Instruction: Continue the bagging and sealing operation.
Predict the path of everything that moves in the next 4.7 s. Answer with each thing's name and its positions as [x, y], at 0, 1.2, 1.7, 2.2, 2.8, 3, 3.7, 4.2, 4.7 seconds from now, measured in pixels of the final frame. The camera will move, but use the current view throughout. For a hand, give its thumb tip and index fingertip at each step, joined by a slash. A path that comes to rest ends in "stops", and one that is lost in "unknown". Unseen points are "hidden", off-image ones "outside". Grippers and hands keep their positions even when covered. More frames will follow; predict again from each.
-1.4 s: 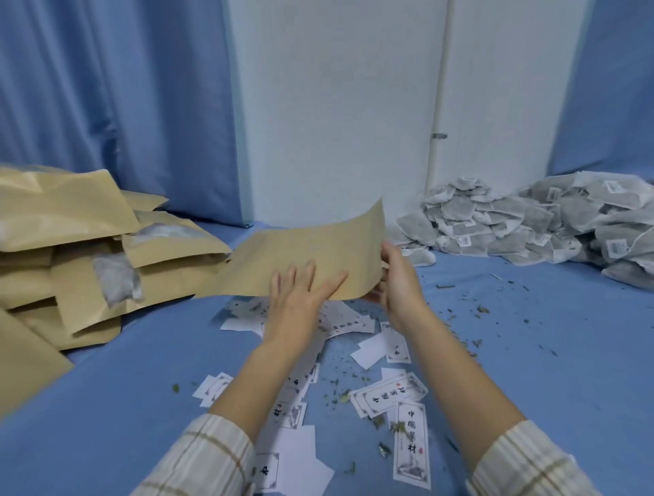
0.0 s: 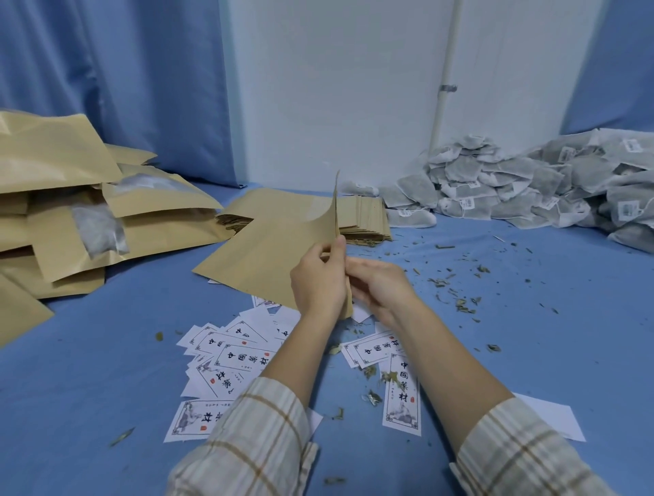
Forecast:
kraft paper pouch with window: [274, 258] [297, 229] [344, 226] [319, 244] [355, 220] [335, 212] [312, 212] [327, 203] [307, 215]
white herbal sachet: [411, 217] [411, 217] [411, 217] [411, 217] [411, 217] [411, 217] [424, 200] hidden hidden
left hand: [338, 234]/[342, 250] [345, 302]/[346, 288] [373, 261]/[362, 283] [387, 255]/[388, 205] [435, 205]/[430, 186] [402, 200]/[393, 179] [365, 205]/[356, 183] [375, 205]/[371, 178] [363, 206]/[353, 182]
right hand: [336, 260]/[329, 261] [364, 249]/[365, 260] unknown

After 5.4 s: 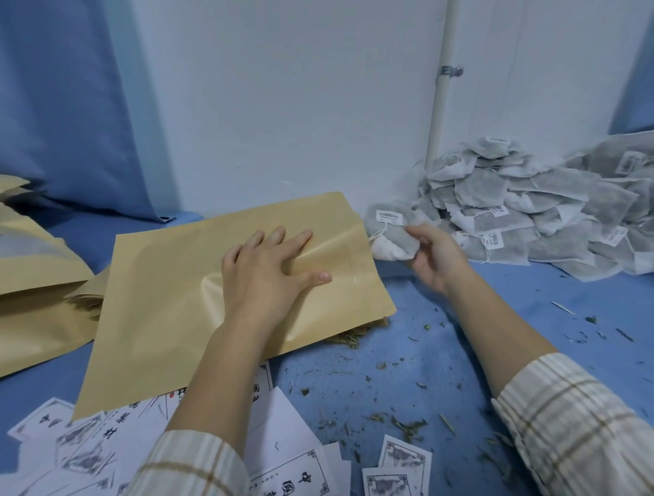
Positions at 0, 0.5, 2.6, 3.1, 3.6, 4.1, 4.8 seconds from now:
kraft paper pouch with window: [233, 297] [249, 290] [279, 291] [268, 295] [269, 295] [288, 289] [262, 293]
white herbal sachet: [492, 245] [492, 245] [492, 245] [492, 245] [443, 213] hidden hidden
left hand: [332, 268]/[312, 222] [349, 268]/[335, 226] [371, 276]/[360, 234] [364, 276]/[354, 237] [363, 276]/[351, 235] [381, 281]/[370, 238] [357, 266]/[343, 225]
right hand: [403, 229]/[395, 221] [359, 263]/[346, 254] [371, 242]/[371, 245] [447, 260]/[467, 246] [477, 203]/[492, 201] [375, 255]/[382, 261] [421, 250]/[420, 254]

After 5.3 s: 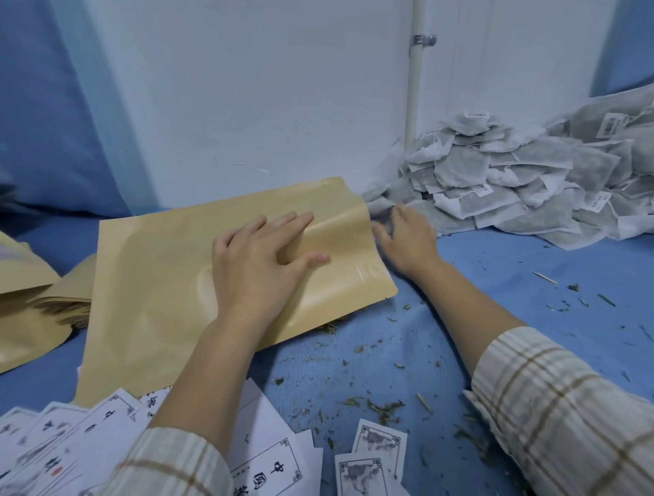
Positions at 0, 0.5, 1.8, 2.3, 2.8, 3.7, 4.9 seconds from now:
kraft paper pouch with window: [230, 281] [232, 280] [291, 242] hidden hidden hidden hidden
white herbal sachet: [434, 217] [404, 200] hidden hidden hidden hidden hidden
white printed label card: hidden hidden hidden hidden hidden [283, 490] outside
left hand: [327, 249]/[313, 210] [330, 244]/[311, 204] [385, 189]/[389, 161] unknown
right hand: [377, 218]/[390, 218] [408, 192]/[410, 185] [381, 214]/[367, 220] unknown

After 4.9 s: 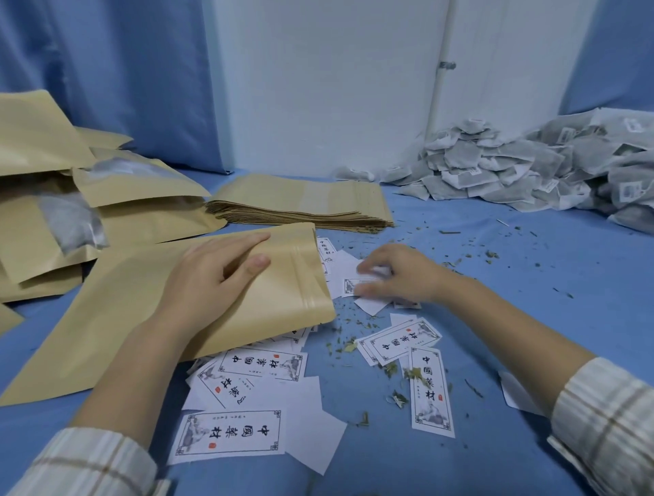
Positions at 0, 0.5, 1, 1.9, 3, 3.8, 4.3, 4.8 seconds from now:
kraft paper pouch with window: [184, 302] [190, 301] [188, 286] [376, 70] [417, 110] [410, 163] [398, 157] [392, 162]
white printed label card: [368, 286] [354, 268] hidden hidden hidden hidden hidden hidden
left hand: [266, 252]/[270, 232] [267, 255]/[273, 233] [327, 318]/[312, 199] [365, 59]/[394, 45] outside/[314, 7] [327, 30]/[312, 70] [302, 30]/[289, 80] [292, 31]/[279, 82]
right hand: [356, 285]/[357, 269] [337, 253]/[332, 253] [294, 240]/[287, 239] [365, 122]/[370, 130] outside/[475, 5] [347, 51]/[375, 61] [329, 53]/[378, 45] [374, 37]/[441, 46]

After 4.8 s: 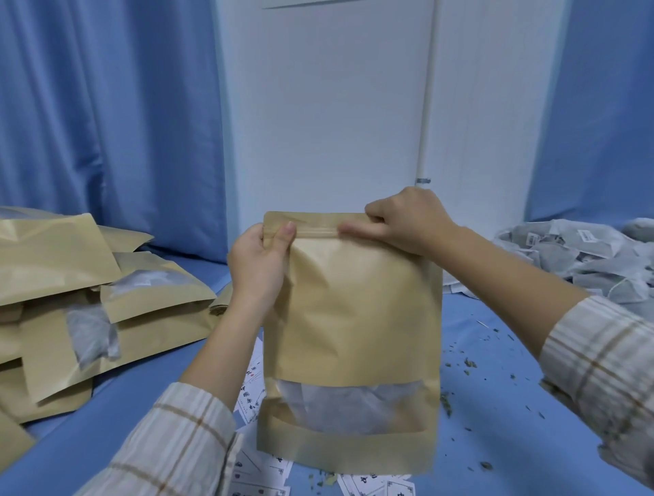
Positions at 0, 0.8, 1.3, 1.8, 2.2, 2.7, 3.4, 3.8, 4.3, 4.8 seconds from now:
kraft paper pouch with window: [353, 340] [366, 347] [340, 294] [340, 290] [254, 245] [49, 279] stops
kraft paper pouch with window: [238, 291] [238, 291] [238, 291] [238, 291] [238, 291] [292, 289] [296, 292] [303, 244] [317, 359] [309, 369]
left hand: [284, 218]/[275, 244] [316, 229]/[307, 238] [259, 229]/[259, 234] [297, 305]/[297, 316] [190, 287]/[242, 286] [215, 285]/[229, 296] [269, 305]/[270, 301] [267, 305]/[298, 244] [382, 399]/[381, 351] [368, 371]/[366, 379]
right hand: [344, 222]/[395, 227] [345, 211]/[374, 238] [382, 267]/[381, 257] [378, 290]/[374, 289] [282, 254]/[283, 255] [226, 280]/[237, 283] [314, 328]/[300, 315] [348, 249]/[321, 251] [370, 363]/[365, 360] [374, 368]/[368, 368]

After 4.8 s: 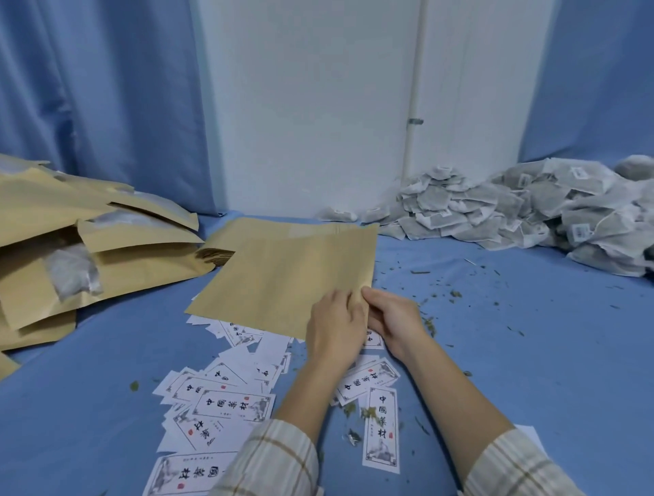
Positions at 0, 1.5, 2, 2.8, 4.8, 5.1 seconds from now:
kraft paper pouch with window: [291, 281] [292, 288] [288, 289] [291, 289] [362, 254] [393, 249]
left hand: [354, 294]/[353, 304] [352, 276]/[337, 291] [337, 274]/[339, 294] [323, 280]/[328, 300] [430, 251]/[426, 227] [435, 232]/[423, 214]
right hand: [360, 294]/[354, 296] [334, 297]/[335, 294] [329, 299]/[331, 294] [340, 292]/[334, 297] [424, 273]/[425, 280] [464, 246]/[461, 224]

